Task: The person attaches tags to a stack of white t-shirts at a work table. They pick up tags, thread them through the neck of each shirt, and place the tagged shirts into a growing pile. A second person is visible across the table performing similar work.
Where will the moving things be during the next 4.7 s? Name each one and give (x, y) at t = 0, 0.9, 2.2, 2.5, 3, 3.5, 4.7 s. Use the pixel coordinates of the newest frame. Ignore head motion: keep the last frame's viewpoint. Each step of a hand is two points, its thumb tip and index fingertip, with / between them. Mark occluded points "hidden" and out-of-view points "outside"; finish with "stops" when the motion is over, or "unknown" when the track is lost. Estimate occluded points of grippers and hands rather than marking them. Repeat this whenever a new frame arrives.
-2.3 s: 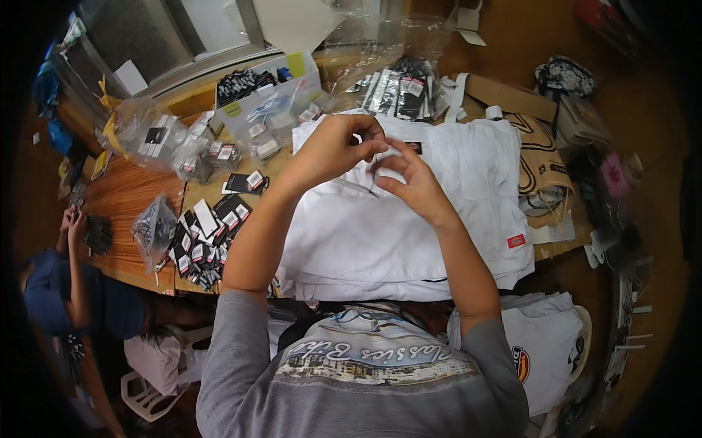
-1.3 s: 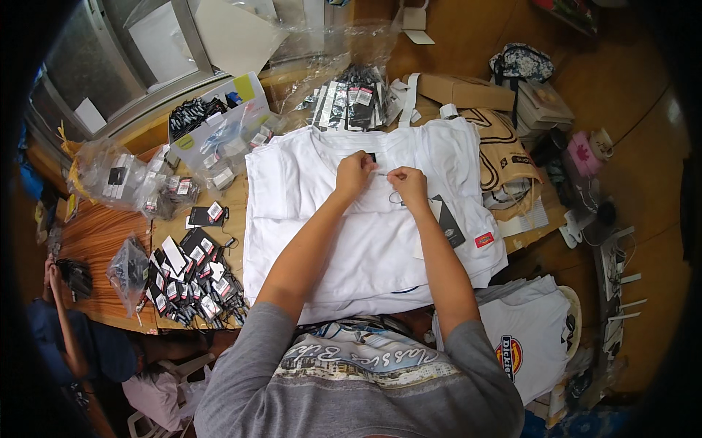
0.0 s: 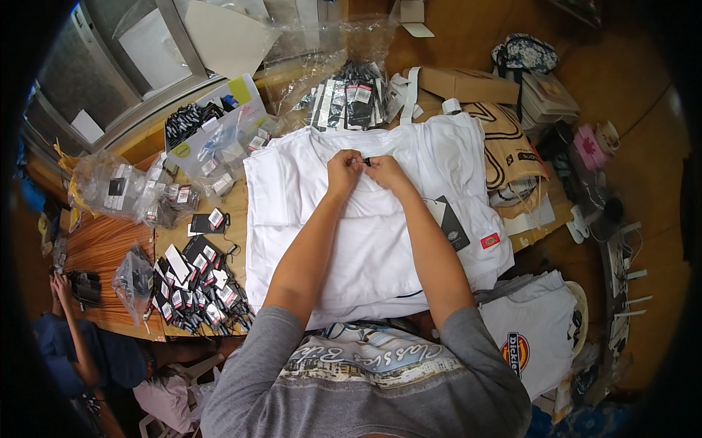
white t-shirt with red patch: (371, 217) (371, 217) (371, 217) (371, 217) (371, 217) (360, 214) (369, 244)
black and white hang tag set: (450, 223) (424, 232) (413, 247) (414, 248) (413, 250) (413, 256) (413, 256)
left hand: (360, 163)/(359, 157) (338, 156)/(336, 156) (372, 193)/(370, 182) (374, 197)/(375, 180) (376, 199)/(377, 176) (258, 166)/(258, 155) (254, 288)/(256, 287)
right hand: (364, 167)/(365, 169) (391, 164)/(388, 163) (387, 200)/(389, 185) (386, 203)/(387, 188) (382, 203)/(382, 188) (465, 139)/(466, 127) (516, 194)/(520, 183)

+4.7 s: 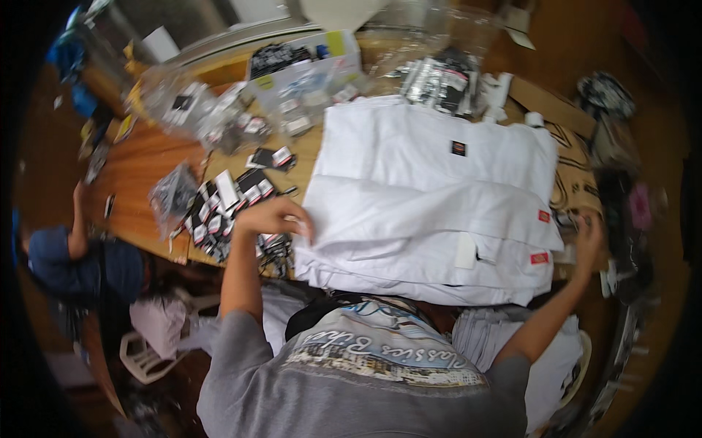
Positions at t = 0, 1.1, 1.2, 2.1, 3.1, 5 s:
black and white hang tag set: (271, 159) (271, 159) (267, 157) hidden (534, 188) (510, 194)
left hand: (303, 234)/(305, 234) (298, 169)/(290, 169) (297, 166)/(292, 166) (434, 150)/(436, 150) (447, 147)/(445, 144) (417, 160)/(416, 157)
right hand: (571, 218)/(576, 209) (451, 213)/(446, 182) (446, 210)/(440, 179) (502, 151)/(497, 148) (472, 149)/(473, 150) (462, 172)/(460, 172)

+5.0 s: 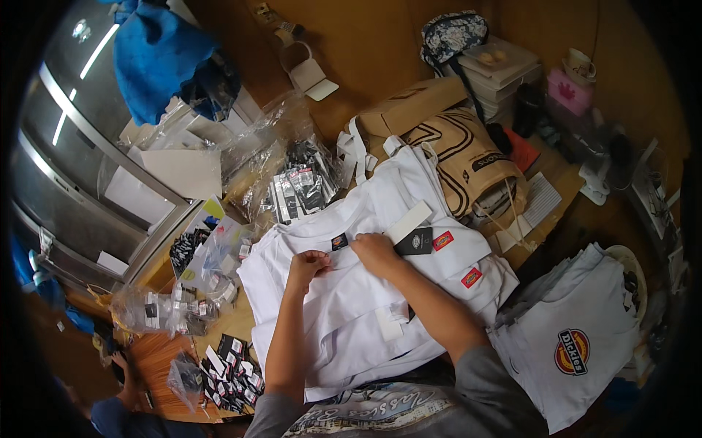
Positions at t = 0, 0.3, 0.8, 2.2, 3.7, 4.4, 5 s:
left hand: (324, 261)/(323, 258) (330, 248)/(334, 249) (335, 251)/(339, 251) (347, 243)/(339, 236) (351, 252)/(349, 248) (347, 251)/(343, 245) (354, 254)/(349, 244)

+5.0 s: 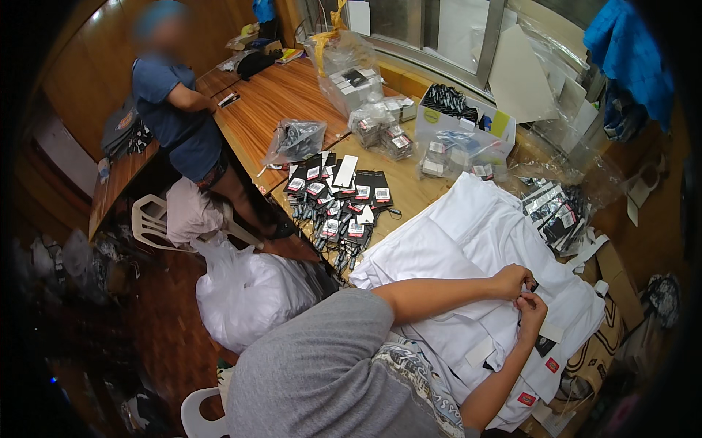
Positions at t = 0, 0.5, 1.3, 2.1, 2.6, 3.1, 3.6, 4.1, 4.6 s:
white t-shirt with red patch: (494, 261) (494, 261) (494, 261) (503, 279) (515, 270) (476, 310) (468, 299) stops
black and white hang tag set: (373, 188) (373, 188) (373, 188) (373, 188) (373, 188) (373, 188) (370, 180) (442, 195) hidden
left hand: (520, 293)/(527, 286) (518, 301)/(522, 292) (501, 301)/(505, 290) (461, 181)/(468, 176) (428, 171)/(428, 164) (368, 249)/(375, 248) (388, 201)/(393, 194) (452, 153)/(451, 159) (509, 211)/(507, 211)
right hand: (520, 298)/(521, 295) (518, 302)/(522, 297) (505, 301)/(512, 294) (601, 308)/(603, 304) (597, 374)/(606, 371) (538, 414)/(541, 410) (550, 399)/(551, 391) (523, 291)/(523, 282) (495, 236)/(503, 230)

